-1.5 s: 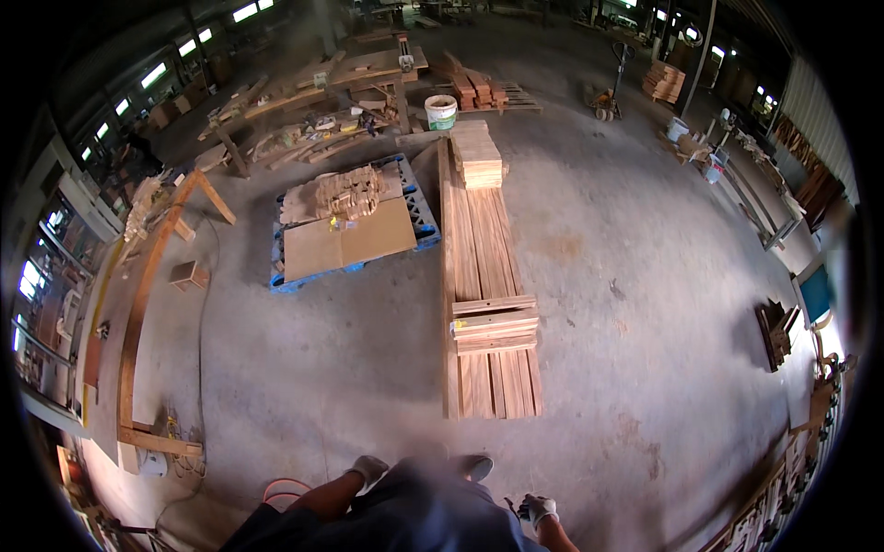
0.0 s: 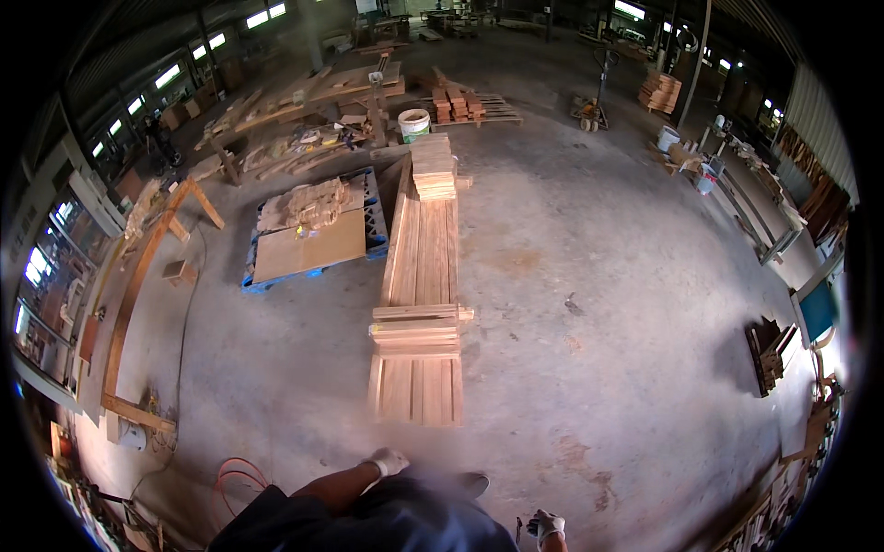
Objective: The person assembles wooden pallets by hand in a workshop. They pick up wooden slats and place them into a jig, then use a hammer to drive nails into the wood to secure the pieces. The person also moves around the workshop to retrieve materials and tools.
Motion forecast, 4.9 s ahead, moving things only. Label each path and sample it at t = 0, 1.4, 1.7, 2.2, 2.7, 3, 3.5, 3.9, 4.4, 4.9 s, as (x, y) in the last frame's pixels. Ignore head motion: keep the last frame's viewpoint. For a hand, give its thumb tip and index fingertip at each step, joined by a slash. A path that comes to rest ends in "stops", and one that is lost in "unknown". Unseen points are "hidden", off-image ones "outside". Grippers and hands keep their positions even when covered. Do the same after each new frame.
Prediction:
left hand: (408, 463)/(405, 461) (469, 379)/(464, 383) (492, 360)/(483, 368) (490, 300)/(487, 302) (475, 231)/(478, 231) (499, 240)/(497, 245) (497, 246)/(494, 252) (498, 245)/(494, 251) (498, 243)/(493, 250) (521, 236)/(515, 241)
right hand: (537, 511)/(534, 515) (601, 353)/(601, 357) (608, 288)/(608, 295) (596, 272)/(597, 279) (580, 248)/(581, 257) (592, 274)/(591, 281) (593, 275)/(591, 285) (594, 277)/(593, 285) (598, 285)/(596, 292) (617, 261)/(615, 267)

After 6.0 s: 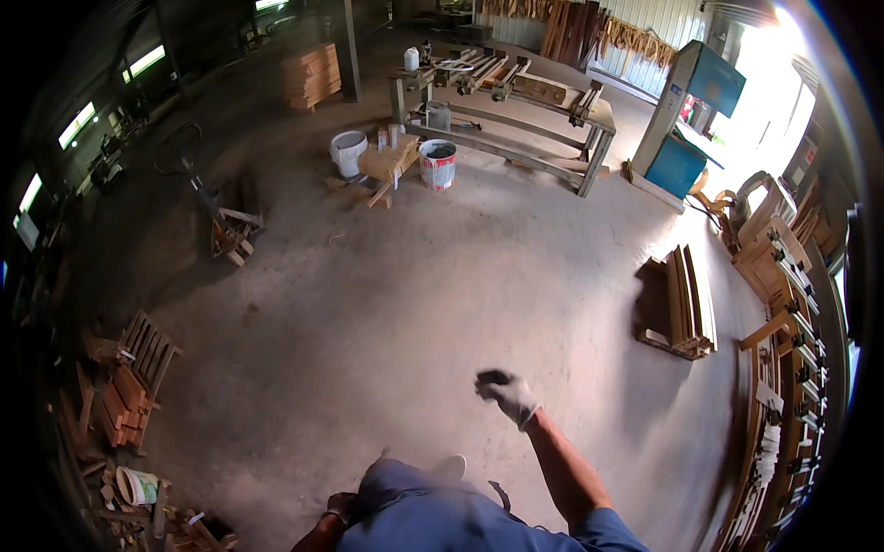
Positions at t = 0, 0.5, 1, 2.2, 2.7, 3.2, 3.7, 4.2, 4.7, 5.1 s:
left hand: (355, 495)/(356, 498) (369, 421)/(366, 427) (379, 301)/(380, 306) (442, 210)/(439, 213) (462, 163)/(462, 167) (483, 133)/(474, 133) (494, 124)/(487, 126) (494, 136)/(487, 138) stops
right hand: (483, 391)/(479, 381) (450, 164)/(406, 136) (460, 83)/(430, 71) (492, 89)/(486, 90) (512, 137)/(513, 143) (520, 111)/(522, 117) (513, 118)/(515, 123) (507, 127)/(507, 133) stops

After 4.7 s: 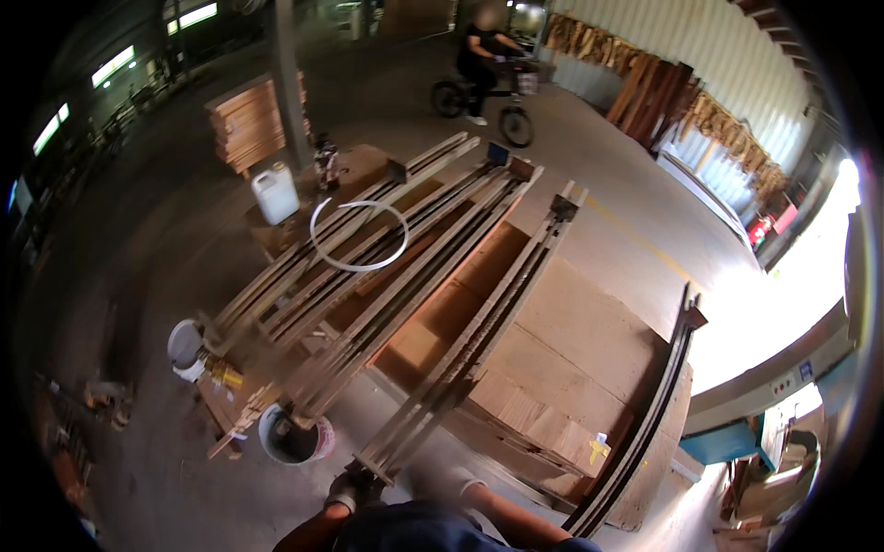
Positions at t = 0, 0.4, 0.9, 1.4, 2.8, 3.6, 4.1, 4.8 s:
long metal bar clamp: (481, 331) (473, 338) (474, 346) (479, 339) (469, 359) (451, 369) (423, 402) (392, 437)
left hand: (379, 481)/(381, 468) (381, 483)/(388, 467) (400, 463)/(395, 463) (392, 468)/(388, 467) (371, 512)/(364, 492) (358, 528)/(346, 514) (298, 541)/(311, 536) outside/(320, 547)
right hand: (420, 486)/(423, 480) (421, 491)/(427, 482) (448, 461)/(449, 448) (436, 420)/(428, 427) (405, 448)/(403, 455) (403, 449)/(405, 457) (364, 500)/(354, 503) (427, 453)/(433, 455)

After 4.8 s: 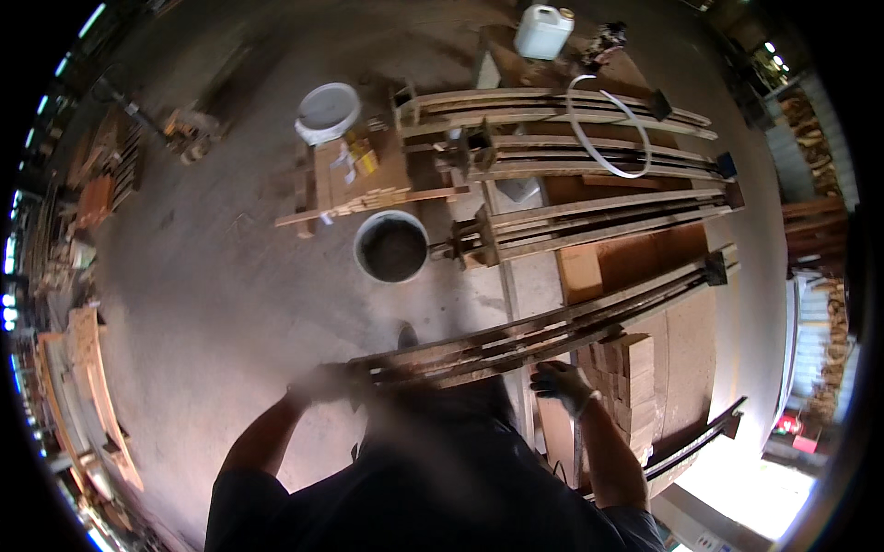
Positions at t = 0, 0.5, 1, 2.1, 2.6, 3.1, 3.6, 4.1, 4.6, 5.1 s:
long metal bar clamp: (550, 337) (561, 329) (571, 325) (554, 329) (491, 333) (331, 346) (234, 362) (183, 376) (143, 359) (112, 333)
left hand: (355, 392)/(354, 381) (463, 350)/(444, 322) (490, 360)/(475, 340) (450, 357)/(439, 345) (373, 388)/(363, 378) (297, 424)/(288, 418) (248, 448)/(247, 449) (211, 453)/(213, 457) (160, 427)/(163, 432) (120, 393)/(121, 394)
right hand: (540, 362)/(536, 365) (601, 308)/(606, 297) (628, 301)/(624, 288) (635, 323)/(630, 304) (557, 316)/(563, 292) (377, 306)/(365, 276) (240, 295)/(238, 292) (176, 321)/(178, 320) (140, 316)/(143, 313) (114, 292)/(116, 289)

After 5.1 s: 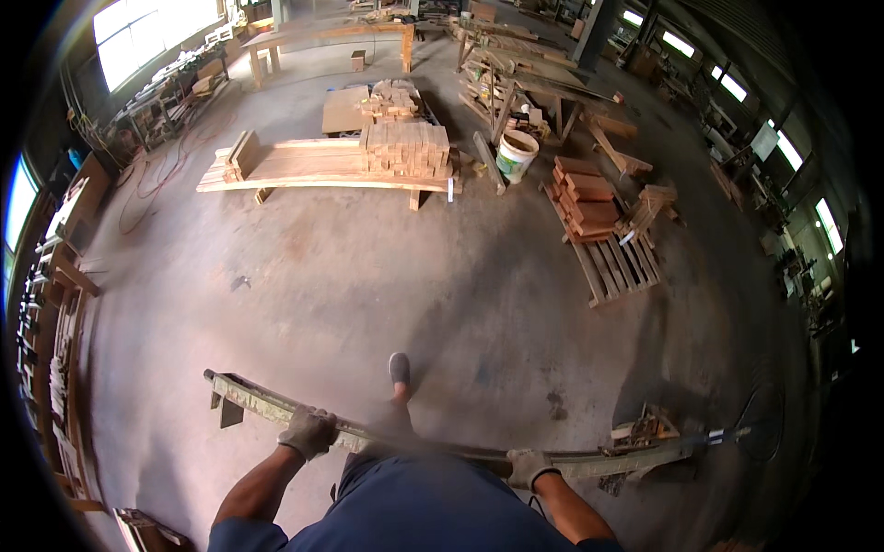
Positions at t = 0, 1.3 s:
long metal bar clamp: (445, 455) (508, 205)
left hand: (329, 432)/(328, 427) (448, 189)/(447, 188)
right hand: (512, 477)/(513, 462) (569, 236)/(570, 234)

